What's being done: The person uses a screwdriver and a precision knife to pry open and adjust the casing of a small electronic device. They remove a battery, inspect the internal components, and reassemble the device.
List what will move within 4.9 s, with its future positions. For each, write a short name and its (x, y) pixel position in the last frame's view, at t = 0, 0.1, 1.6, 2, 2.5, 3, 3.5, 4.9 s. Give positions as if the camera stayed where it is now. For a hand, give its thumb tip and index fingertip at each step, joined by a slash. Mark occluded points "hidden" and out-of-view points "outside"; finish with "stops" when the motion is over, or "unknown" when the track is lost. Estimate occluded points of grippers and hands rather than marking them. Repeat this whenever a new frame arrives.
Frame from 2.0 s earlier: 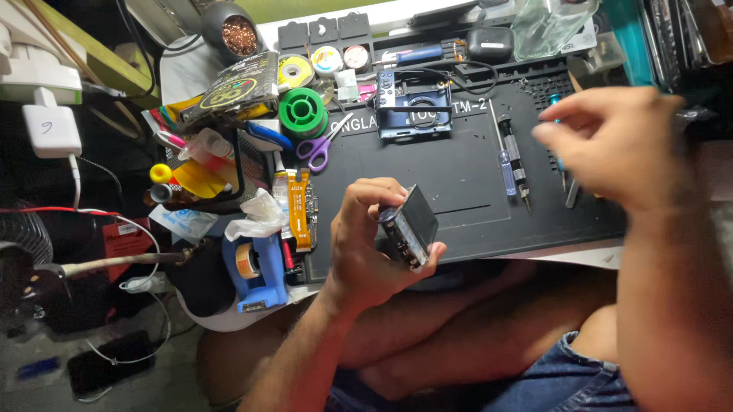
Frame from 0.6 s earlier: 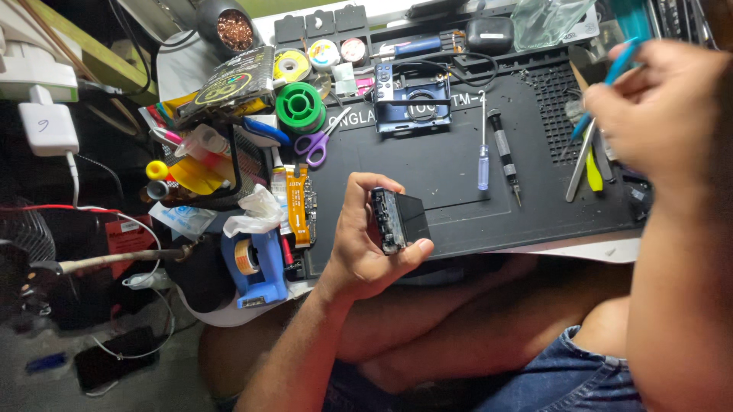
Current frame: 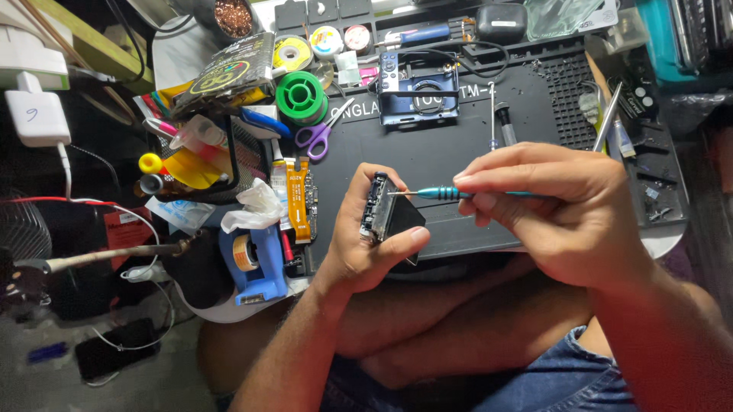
teal precision screwdriver: (464, 193) (462, 192) (461, 188) (476, 192) stops
left hand: (422, 234)/(399, 196) (425, 232)/(399, 197) (421, 225)/(404, 192) (437, 235)/(412, 205) (435, 229)/(411, 205) stops
right hand: (471, 199)/(459, 189) (468, 197)/(460, 186) (473, 190)/(458, 190) (466, 185)/(467, 187) (463, 176)/(455, 174) (463, 202)/(485, 152) (472, 170)/(468, 157) (458, 185)/(473, 163)

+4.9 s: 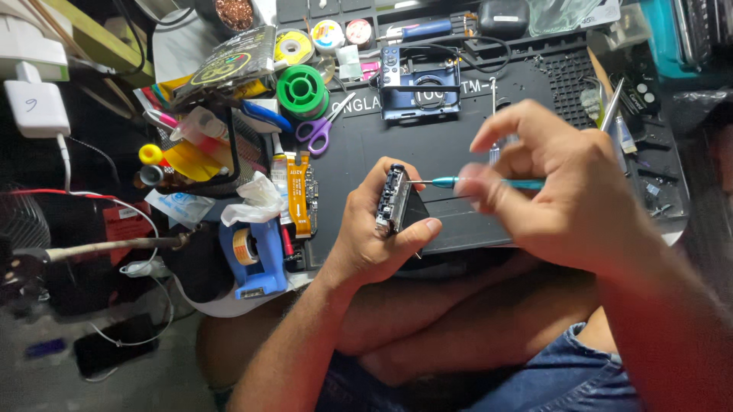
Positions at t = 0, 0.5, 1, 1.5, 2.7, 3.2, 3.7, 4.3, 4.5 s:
opened compact camera body with LCD screen: (400, 205) (389, 200) (381, 205) (385, 195) (397, 206) (397, 210) (412, 207) (427, 225) (425, 226)
teal precision screwdriver: (479, 183) (554, 121) (528, 125) (504, 128) stops
black and silver precision screwdriver: (504, 105) (504, 105) (504, 105) (542, 106) (493, 216) (501, 204) (587, 138) (532, 179) (529, 174)
left hand: (437, 223)/(415, 196) (422, 217)/(405, 188) (398, 211)/(396, 176) (343, 170)/(390, 157) (337, 194)/(410, 161) (371, 204)/(404, 170) (442, 243)/(414, 178) (457, 269)/(434, 199) (451, 273)/(434, 195)
right hand: (461, 178)/(477, 155) (535, 110)/(563, 97) (511, 136)/(530, 126) (545, 132)/(547, 98) (457, 201)/(453, 196) (457, 235)/(461, 195) (572, 151)/(519, 145) (464, 201)/(553, 150) (465, 196)/(553, 150)

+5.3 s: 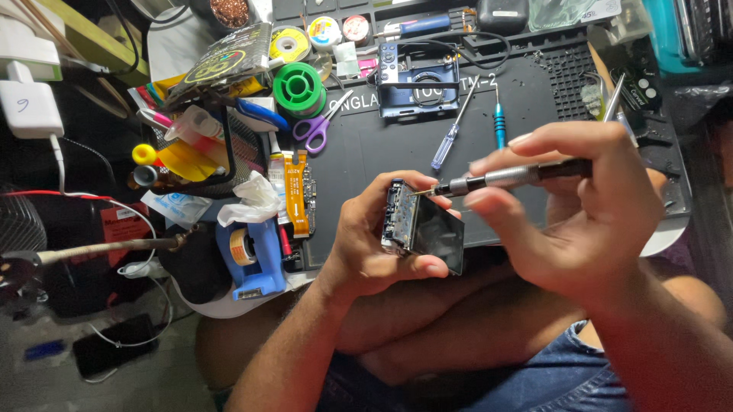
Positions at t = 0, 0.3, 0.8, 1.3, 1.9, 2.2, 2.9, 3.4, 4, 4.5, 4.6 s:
black and silver precision screwdriver: (507, 177) (507, 179) (510, 179) (514, 167) (513, 168) (511, 167) (506, 162) (496, 176) (496, 170) stops
left hand: (441, 274)/(430, 187) (445, 275)/(437, 194) (441, 272)/(441, 192) (444, 277)/(440, 194) (443, 268)/(440, 195) (439, 268)/(437, 195) (431, 261)/(430, 191) (417, 254)/(423, 189) stops
right hand: (474, 190)/(527, 150) (491, 167)/(530, 165) (490, 168)/(535, 165) (481, 186)/(534, 128) (475, 184)/(527, 141) (481, 173)/(534, 142) (468, 187)/(534, 139) (478, 166)/(519, 161) (480, 157)/(517, 158) (471, 171)/(504, 152) (468, 182)/(498, 153)

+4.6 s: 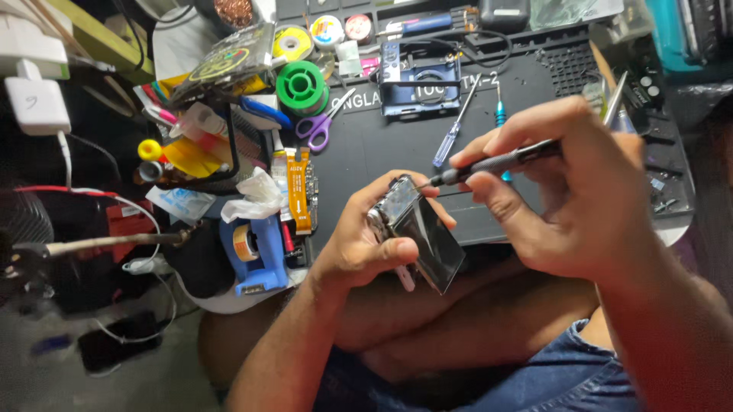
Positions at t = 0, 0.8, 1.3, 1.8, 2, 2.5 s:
opened compact camera body with LCD screen: (416, 232) (418, 231) (418, 230) (417, 230) (418, 229) (418, 216)
black and silver precision screwdriver: (494, 165) (499, 162) (498, 160) (502, 152) (501, 154) (598, 108)
left hand: (412, 248)/(429, 195) (419, 248)/(435, 192) (416, 248)/(433, 192) (418, 251)/(431, 192) (419, 248)/(432, 190) (429, 244)/(426, 179)
right hand: (469, 177)/(499, 147) (481, 146)/(515, 152) (458, 177)/(511, 134) (462, 175)/(513, 116) (464, 174)/(517, 128) (567, 93)/(639, 21)

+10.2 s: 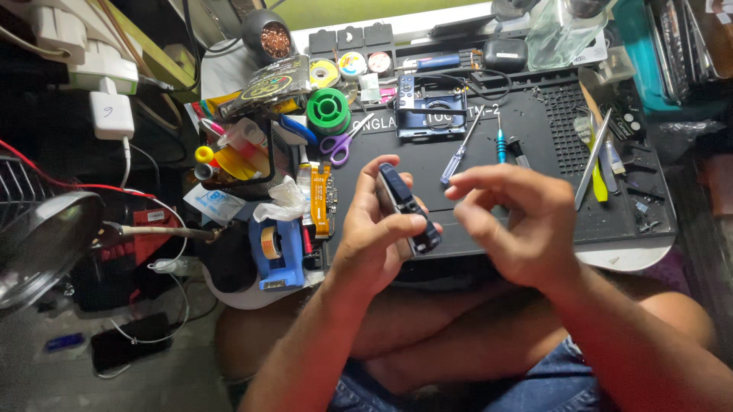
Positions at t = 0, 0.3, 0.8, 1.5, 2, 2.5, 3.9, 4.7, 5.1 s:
opened compact camera body with LCD screen: (407, 207) (428, 224) (427, 225) (430, 234) (435, 239) (433, 237) (430, 231) stops
left hand: (422, 223)/(395, 163) (453, 246)/(428, 185) (452, 247)/(434, 194) (448, 248)/(451, 199) (455, 252)/(462, 209) (449, 256)/(456, 206) (457, 266)/(450, 204) stops
right hand: (454, 205)/(451, 182) (434, 215)/(435, 193) (451, 216)/(442, 195) (453, 223)/(443, 195) (452, 225)/(448, 212) (456, 232)/(445, 192) (441, 213)/(446, 198) (449, 202)/(453, 198) (445, 207)/(452, 201)

